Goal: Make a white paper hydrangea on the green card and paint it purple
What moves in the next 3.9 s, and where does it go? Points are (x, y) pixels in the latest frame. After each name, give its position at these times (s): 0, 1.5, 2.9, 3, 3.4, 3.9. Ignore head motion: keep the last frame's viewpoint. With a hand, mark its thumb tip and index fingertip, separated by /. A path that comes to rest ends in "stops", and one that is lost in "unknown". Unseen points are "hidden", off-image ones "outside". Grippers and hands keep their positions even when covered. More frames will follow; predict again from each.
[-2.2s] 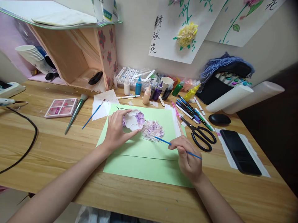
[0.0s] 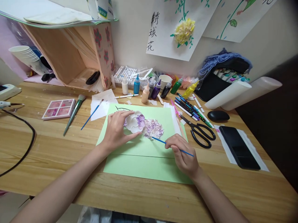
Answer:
white paint dish with purple paint: (136, 122) (134, 120) (141, 128) stops
thin blue paintbrush: (172, 146) (165, 159) (178, 143) (179, 143) (174, 146) (176, 145)
left hand: (139, 131)/(135, 113) (138, 128)/(132, 111) (143, 137)/(141, 118) (143, 137)/(141, 119) (144, 137)/(143, 120) (144, 137)/(143, 120)
right hand: (175, 146)/(168, 153) (162, 166)/(158, 161) (185, 143)/(172, 147) (186, 143)/(173, 148) (180, 146)/(170, 151) (181, 145)/(170, 151)

